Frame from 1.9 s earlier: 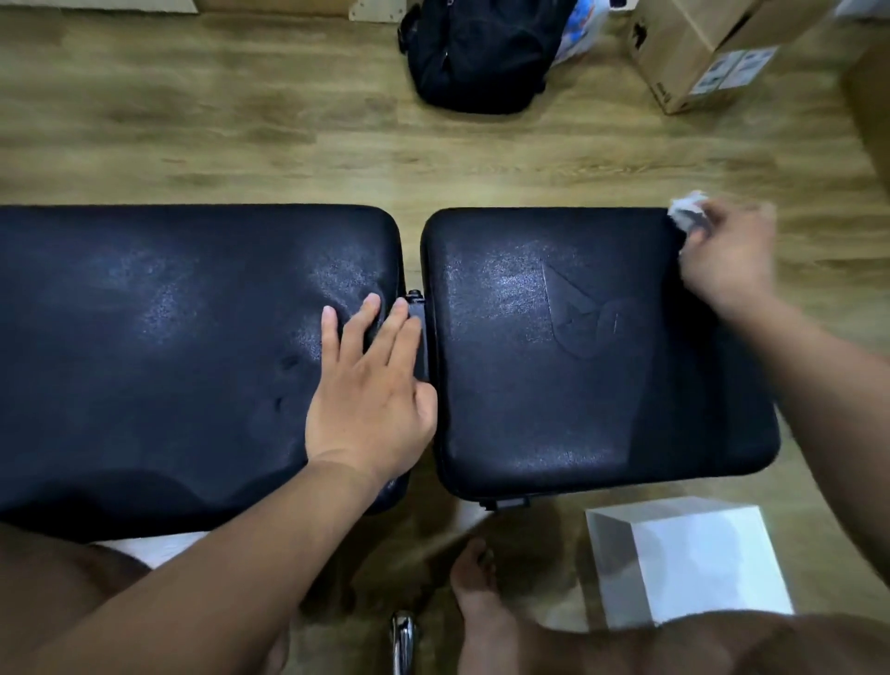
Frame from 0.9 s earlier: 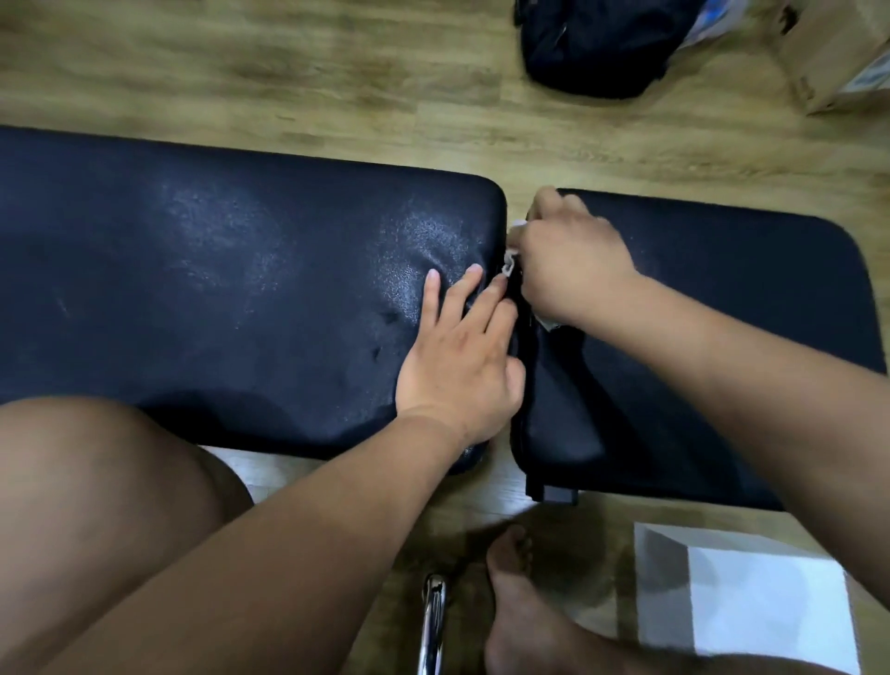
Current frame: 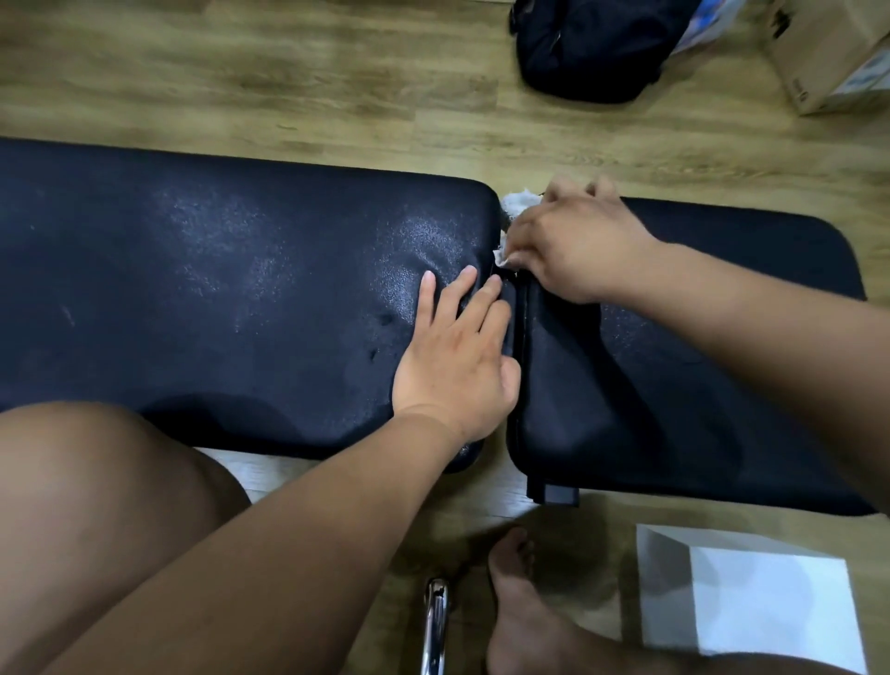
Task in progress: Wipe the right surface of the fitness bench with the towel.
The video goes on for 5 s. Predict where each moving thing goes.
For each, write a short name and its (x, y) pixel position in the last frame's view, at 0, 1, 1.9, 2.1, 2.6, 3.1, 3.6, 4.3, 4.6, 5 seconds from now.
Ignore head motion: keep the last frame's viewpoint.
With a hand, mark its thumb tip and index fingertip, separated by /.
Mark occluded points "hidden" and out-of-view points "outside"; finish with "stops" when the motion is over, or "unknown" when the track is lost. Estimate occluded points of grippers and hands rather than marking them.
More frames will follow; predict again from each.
small white towel: (516, 216) (654, 197) (590, 183) (543, 204) (833, 249) (879, 454) (822, 236) (873, 405) (869, 497) (518, 471)
right hand: (508, 255)/(509, 256) (647, 185)/(665, 205) (583, 196)/(582, 188) (550, 231)/(536, 202) (854, 277)/(812, 256) outside/(887, 438) (764, 237)/(808, 225) (886, 402)/(873, 396) (858, 498)/(829, 499) (520, 471)/(507, 454)

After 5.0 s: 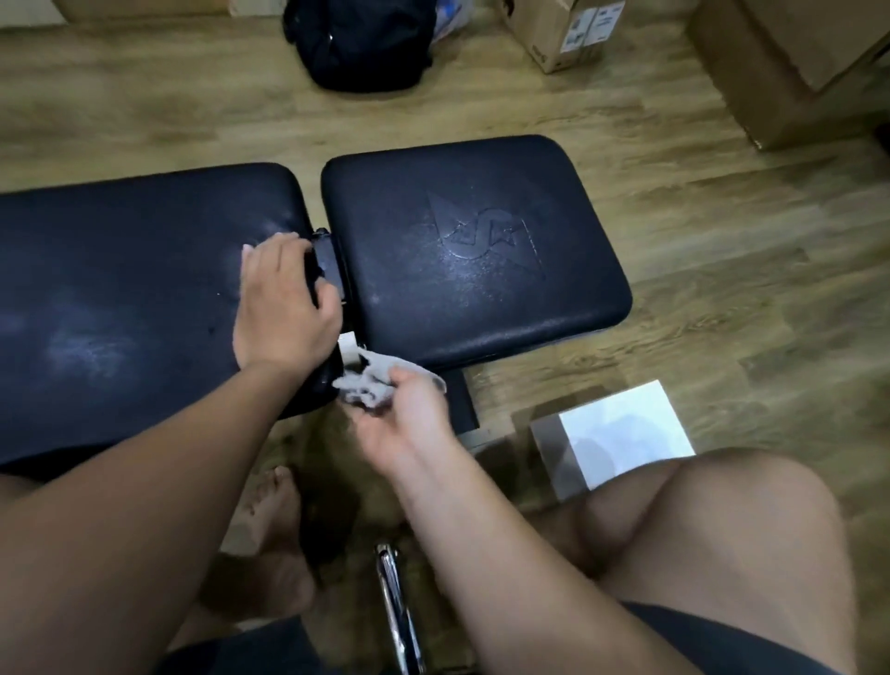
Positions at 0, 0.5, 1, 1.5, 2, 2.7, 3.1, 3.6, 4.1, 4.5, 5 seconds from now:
small white towel: (375, 380) (594, 253) (372, 292) (386, 339) (438, 288) (467, 273) (452, 192) (373, 198) (550, 191) (575, 254) (407, 242)
left hand: (320, 277)/(311, 251) (317, 281)/(316, 251) (307, 273)/(308, 249) (314, 274)/(310, 252) (314, 275)/(310, 255) (312, 273)/(308, 262) (311, 270)/(309, 258) (320, 274)/(315, 268) stops
right hand: (379, 381)/(361, 369) (537, 306)/(536, 297) (356, 380)/(356, 359) (384, 416)/(389, 406) (395, 341)/(390, 299) (407, 301)/(408, 268) (421, 200)/(435, 161) (305, 234)/(309, 212) (539, 209)/(550, 179) (537, 294)/(544, 264) (351, 282)/(346, 236)

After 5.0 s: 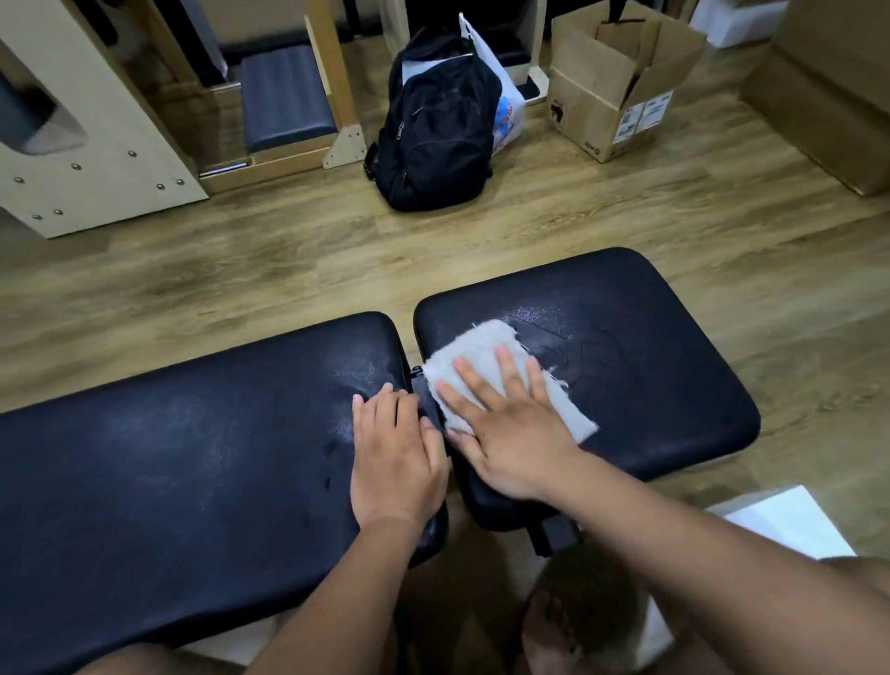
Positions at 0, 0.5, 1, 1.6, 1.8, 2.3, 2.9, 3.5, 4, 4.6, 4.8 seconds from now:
small white towel: (501, 379) (479, 336) (482, 318) (669, 358) (577, 437) (453, 321) (492, 471) (482, 377) (523, 360) (571, 451) (547, 421)
right hand: (450, 426)/(442, 377) (437, 400)/(437, 352) (447, 338)/(447, 298) (651, 406)/(648, 366) (558, 500)/(543, 451) (411, 354)/(406, 334) (479, 537)/(449, 485) (468, 428)/(459, 358) (483, 345)/(475, 305) (531, 467)/(520, 415) (480, 359)/(468, 323)

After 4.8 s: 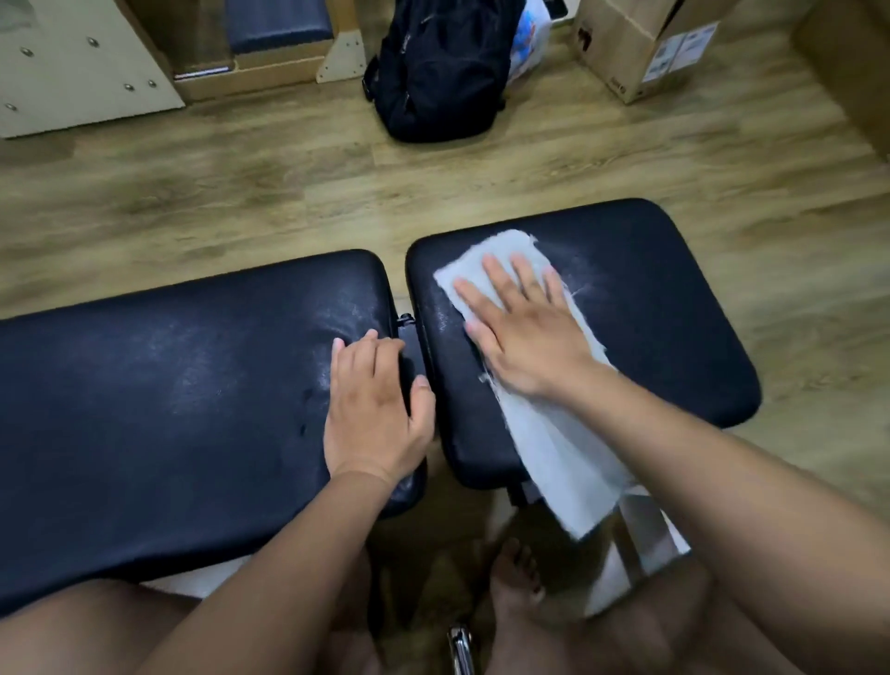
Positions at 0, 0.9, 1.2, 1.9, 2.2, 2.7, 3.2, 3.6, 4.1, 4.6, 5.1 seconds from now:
small white towel: (540, 383) (499, 393) (501, 376) (528, 296) (640, 295) (674, 363) (477, 386) (475, 333) (672, 306) (697, 404) (427, 537)
left hand: (415, 380)/(396, 358) (413, 379)/(396, 357) (411, 377)/(397, 357) (409, 377)/(397, 358) (411, 377)/(399, 358) (413, 376)/(398, 355) (410, 374)/(400, 355) (409, 378)/(398, 354) (410, 377)/(395, 351) (403, 372)/(397, 345) (291, 470)/(302, 469)
right hand: (474, 312)/(465, 271) (437, 338)/(424, 295) (463, 379)/(456, 327) (494, 242)/(493, 215) (613, 239)/(625, 209) (664, 356)/(694, 321) (430, 411)/(421, 357) (412, 284)/(409, 254) (667, 240)/(691, 250) (687, 391)/(716, 400) (448, 541)/(434, 545)

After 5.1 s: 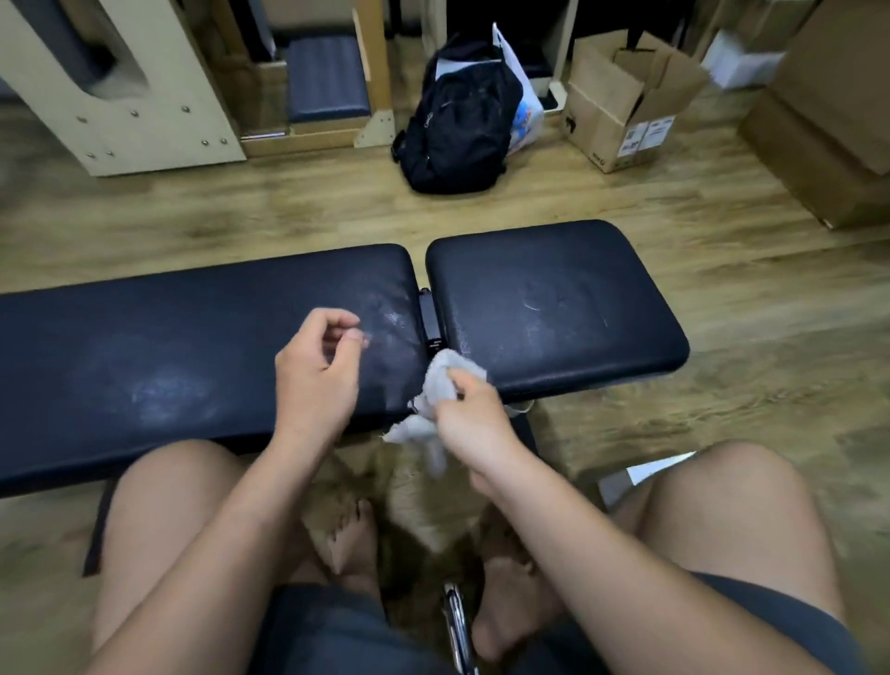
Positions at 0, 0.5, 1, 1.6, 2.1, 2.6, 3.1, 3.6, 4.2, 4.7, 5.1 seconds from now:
small white towel: (438, 401) (489, 513) (486, 493) (492, 492) (459, 508) (467, 523) (487, 524) (453, 477) (389, 408) (372, 352) (371, 247)
left hand: (354, 338)/(361, 336) (508, 473)/(503, 482) (474, 466)/(477, 442) (459, 476)/(440, 440) (444, 487)/(446, 470) (471, 491)/(471, 475) (456, 495)/(448, 470) (443, 517)/(425, 436) (345, 401)/(348, 377) (350, 370)/(375, 346) (340, 252)/(348, 253)
right hand: (452, 407)/(443, 403) (512, 517)/(481, 466) (508, 474)/(492, 462) (536, 450)/(536, 427) (511, 490)/(509, 497) (492, 515)/(472, 497) (503, 447)/(504, 461) (480, 521)/(469, 428) (411, 376)/(407, 372) (404, 365)/(393, 351) (388, 243)/(380, 243)

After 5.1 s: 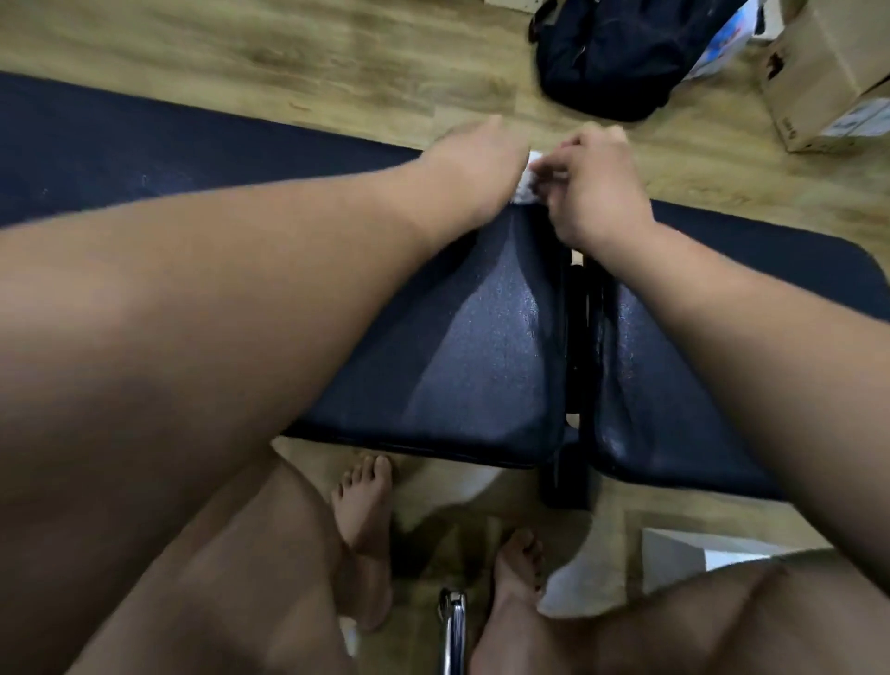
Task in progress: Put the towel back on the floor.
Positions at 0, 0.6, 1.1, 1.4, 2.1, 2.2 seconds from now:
small white towel: (528, 180) (502, 491) outside outside outside outside
left hand: (481, 172)/(488, 175) (483, 520)/(505, 499) (693, 674)/(677, 577) outside outside outside
right hand: (551, 179)/(535, 174) (528, 550)/(510, 514) outside outside outside outside

